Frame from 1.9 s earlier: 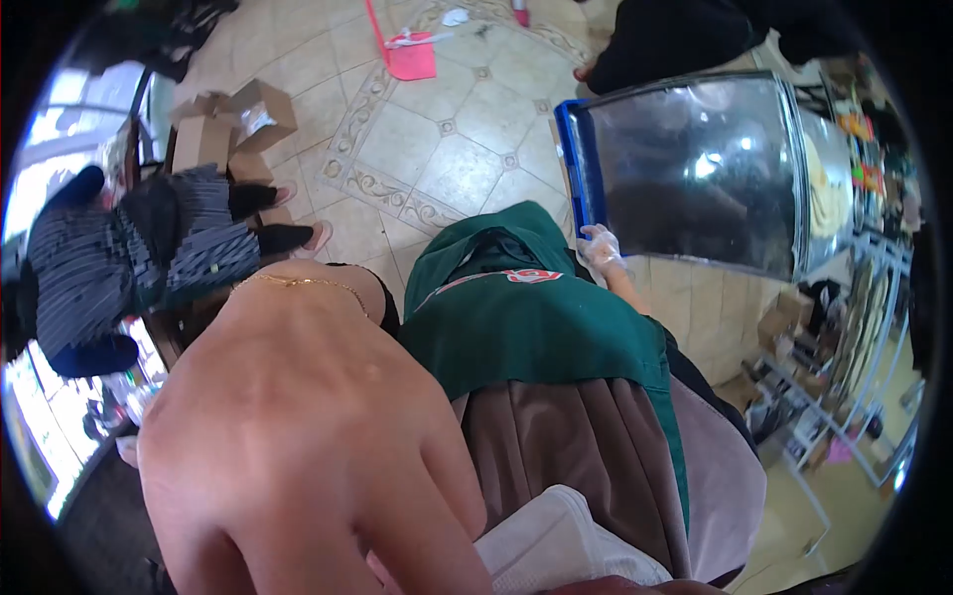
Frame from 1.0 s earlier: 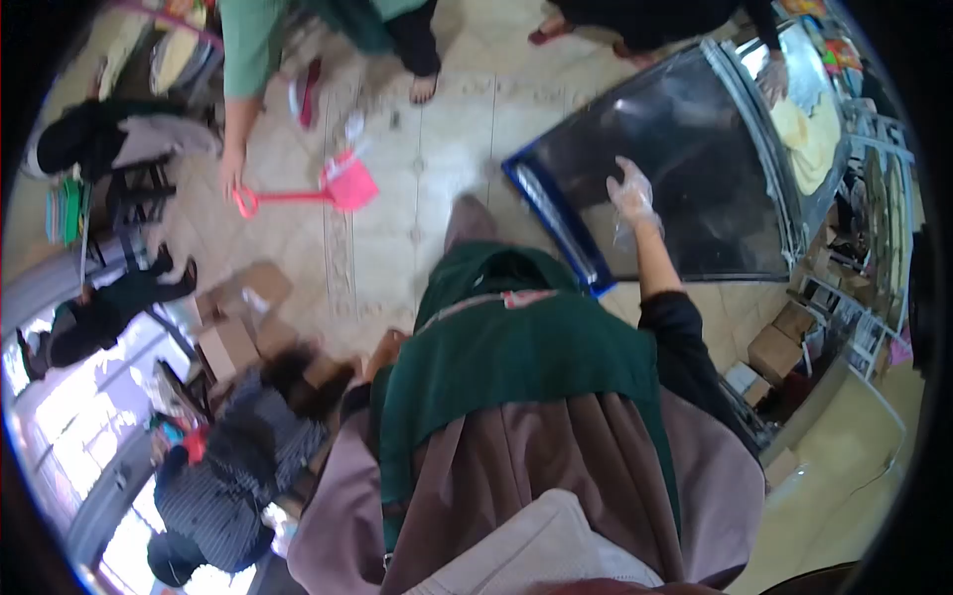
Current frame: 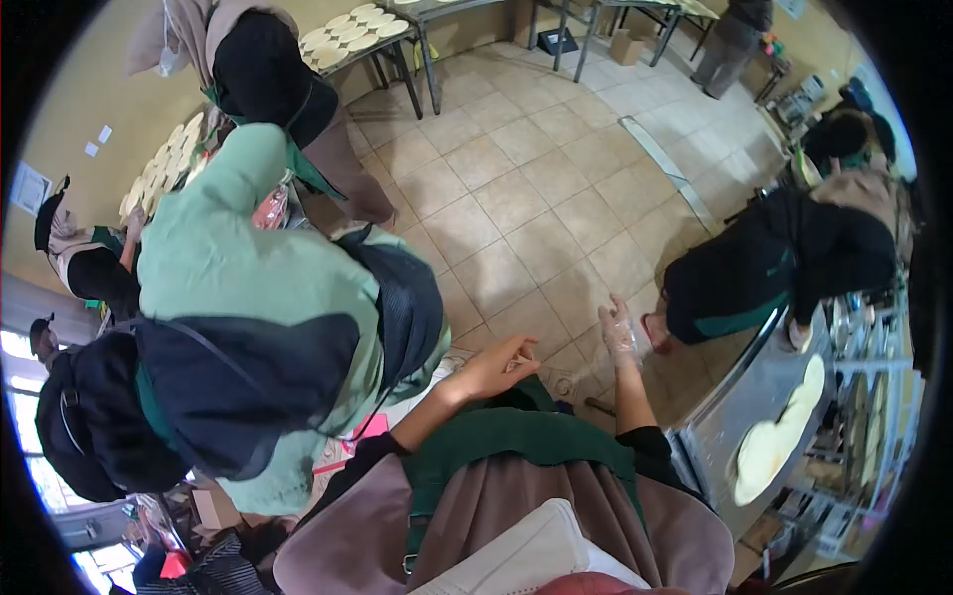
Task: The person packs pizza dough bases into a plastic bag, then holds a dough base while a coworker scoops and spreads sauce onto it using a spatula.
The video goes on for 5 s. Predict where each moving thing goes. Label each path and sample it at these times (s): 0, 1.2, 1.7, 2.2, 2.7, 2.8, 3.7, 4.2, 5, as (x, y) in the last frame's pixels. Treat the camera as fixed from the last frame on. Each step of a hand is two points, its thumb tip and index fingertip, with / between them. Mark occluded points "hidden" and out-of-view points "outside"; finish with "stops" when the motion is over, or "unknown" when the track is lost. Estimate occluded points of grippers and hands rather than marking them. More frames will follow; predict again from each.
left hand: (536, 372)/(536, 347) outside outside outside (442, 60)/(441, 67) (459, 82)/(461, 90) (462, 101)/(463, 109) (605, 60)/(603, 61) (597, 69)/(597, 72)
right hand: (599, 309)/(611, 296) (596, 124)/(598, 121) (509, 15)/(510, 15) outside outside outside (443, 45)/(435, 51) (452, 73)/(449, 82) (504, 76)/(503, 85)

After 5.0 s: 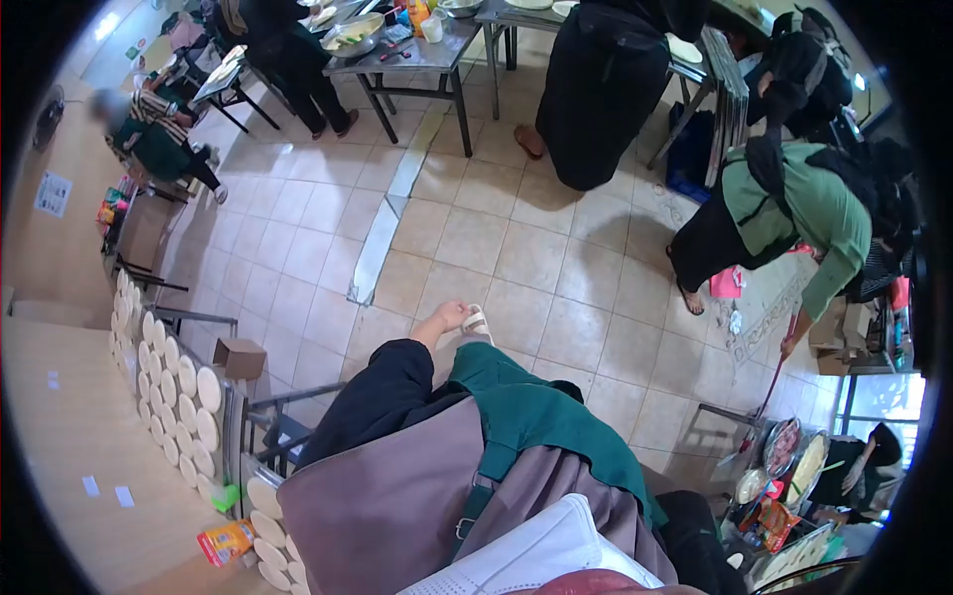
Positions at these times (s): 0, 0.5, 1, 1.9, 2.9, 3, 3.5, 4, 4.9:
left hand: (468, 314)/(465, 313) (391, 231)/(387, 236) (394, 198)/(399, 215) (383, 141)/(375, 149) (570, 191)/(562, 191) (592, 198)/(581, 200) (695, 236)/(683, 238) (688, 234)/(676, 232) (776, 341)/(767, 334)
right hand: (589, 402)/(594, 394) (563, 288)/(569, 287) (560, 158)/(565, 167) (493, 158)/(498, 164) (550, 315)/(548, 321) (548, 327)/(544, 332) (637, 332)/(626, 339) (699, 367)/(692, 370) (796, 374)/(803, 386)

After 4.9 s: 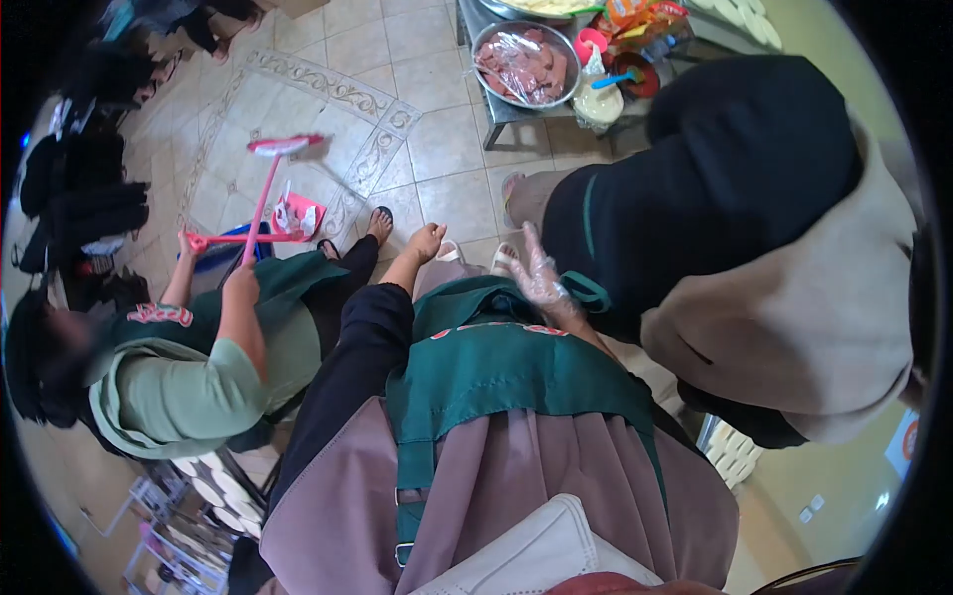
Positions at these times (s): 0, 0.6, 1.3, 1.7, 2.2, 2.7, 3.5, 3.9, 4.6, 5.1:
left hand: (446, 225)/(438, 230) (434, 168)/(430, 168) (489, 5)/(488, 9) outside outside outside outside outside stops
right hand: (518, 262)/(532, 223) (540, 199)/(553, 178) (588, 3)/outside (587, 2)/(587, 7) outside outside outside outside (554, 1)/(552, 0) outside

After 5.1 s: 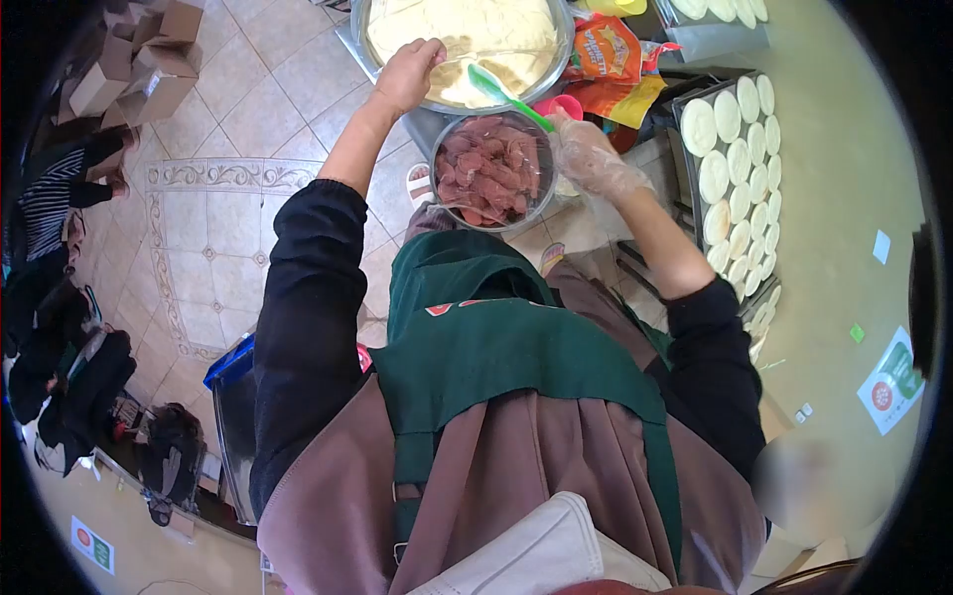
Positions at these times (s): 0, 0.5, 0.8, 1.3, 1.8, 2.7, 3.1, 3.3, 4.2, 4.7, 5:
green spatula: (515, 103) (475, 120) (483, 146) (527, 141) (531, 152) (530, 160) (564, 163) (565, 179) (536, 146) (514, 186) (498, 176)
clear plastic wrap sheet: (462, 30) (466, 35) (470, 35) (469, 43) (493, 85) (511, 81) (516, 71) (519, 68) (527, 41) (521, 31) (516, 21)
left hand: (436, 58)/(440, 56) (439, 62)/(442, 59) (438, 68)/(442, 63) (432, 85)/(444, 79) (446, 127)/(464, 121) (462, 120)/(466, 109) (467, 120)/(466, 110) (468, 115)/(467, 105) (463, 96)/(464, 85) (439, 55)/(442, 38) (430, 24)/(431, 7)
right hand: (556, 133)/(554, 126) (479, 153)/(471, 155) (494, 184)/(481, 186) (540, 197)/(540, 183) (555, 196)/(554, 180) (561, 204)/(555, 188) (575, 210)/(559, 207) (576, 223)/(562, 217) (545, 192)/(543, 181) (530, 234)/(526, 224) (512, 225)/(511, 211)

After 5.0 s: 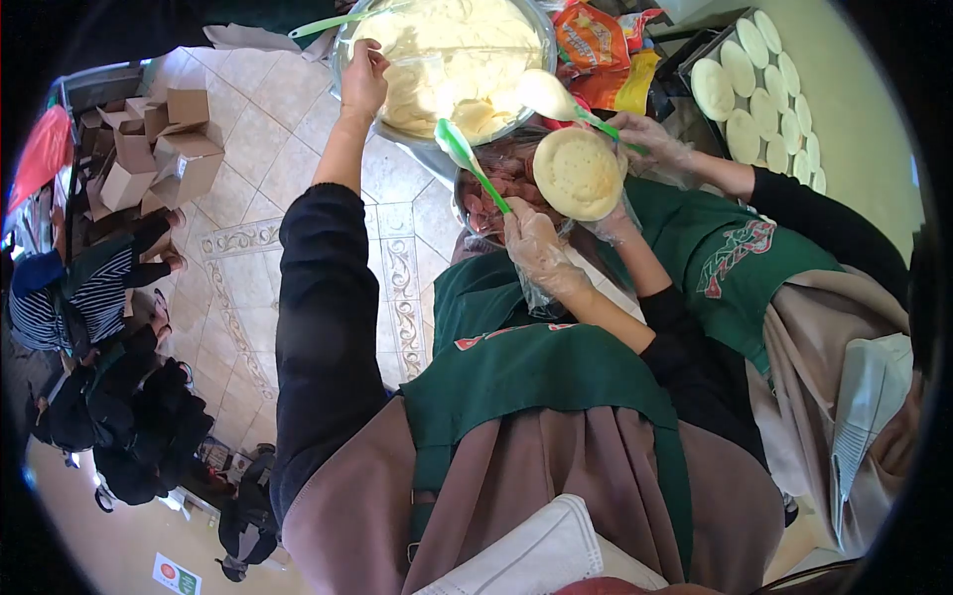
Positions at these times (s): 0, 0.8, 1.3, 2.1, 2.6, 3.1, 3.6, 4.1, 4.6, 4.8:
green spatula: (478, 173) (486, 150) (523, 127) (545, 146) (550, 144) (550, 139) (550, 140) (549, 147) (547, 151) (555, 151)
left hand: (384, 62)/(377, 47) (380, 49)/(375, 37) (357, 165)/(349, 165) (514, 44)/(516, 33) (517, 41)/(518, 36) (511, 27)/(509, 23) (510, 29)/(520, 23) (513, 37)/(522, 34) (505, 19)/(500, 7) outside
right hand: (508, 214)/(505, 202) (520, 188)/(516, 178) (556, 170)/(552, 161) (581, 186)/(579, 175) (586, 186)/(585, 172) (587, 178)/(587, 170) (586, 182)/(586, 171) stops

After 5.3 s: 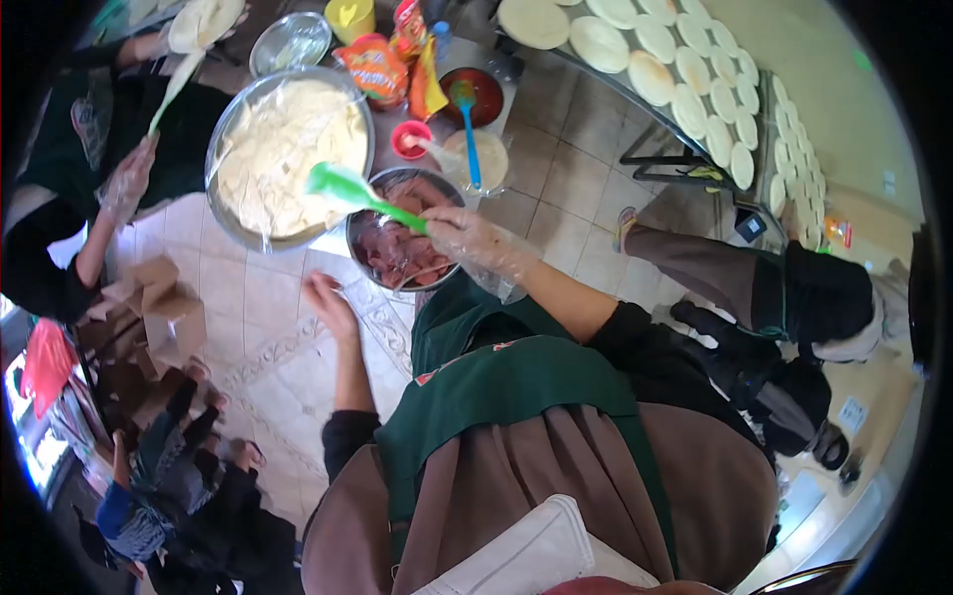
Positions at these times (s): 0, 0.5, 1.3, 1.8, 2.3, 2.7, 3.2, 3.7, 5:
green spatula: (377, 204) (490, 126) (543, 57) (315, 181) (325, 192) (317, 205) (315, 203) (323, 188) (347, 229)
round pizza dough base: (533, 21) (533, 21) (537, 92) (331, 300) (308, 307) (294, 310) (283, 306) (279, 296) (278, 222)
left hand: (317, 276)/(324, 275) (548, 124)/(544, 121) (537, 95)/(522, 81) (336, 315)/(328, 300) (309, 329)/(304, 312) (297, 333)/(292, 313) (286, 330)/(279, 307) (274, 323)/(271, 293) (254, 257)/(255, 217)
right hand: (428, 230)/(417, 230) (550, 171)/(526, 170) (593, 108)/(568, 102) (358, 156)/(345, 149) (346, 166)/(336, 171) (329, 187)/(330, 190) (327, 192)/(329, 194) (348, 178)/(346, 176) (407, 220)/(378, 212)

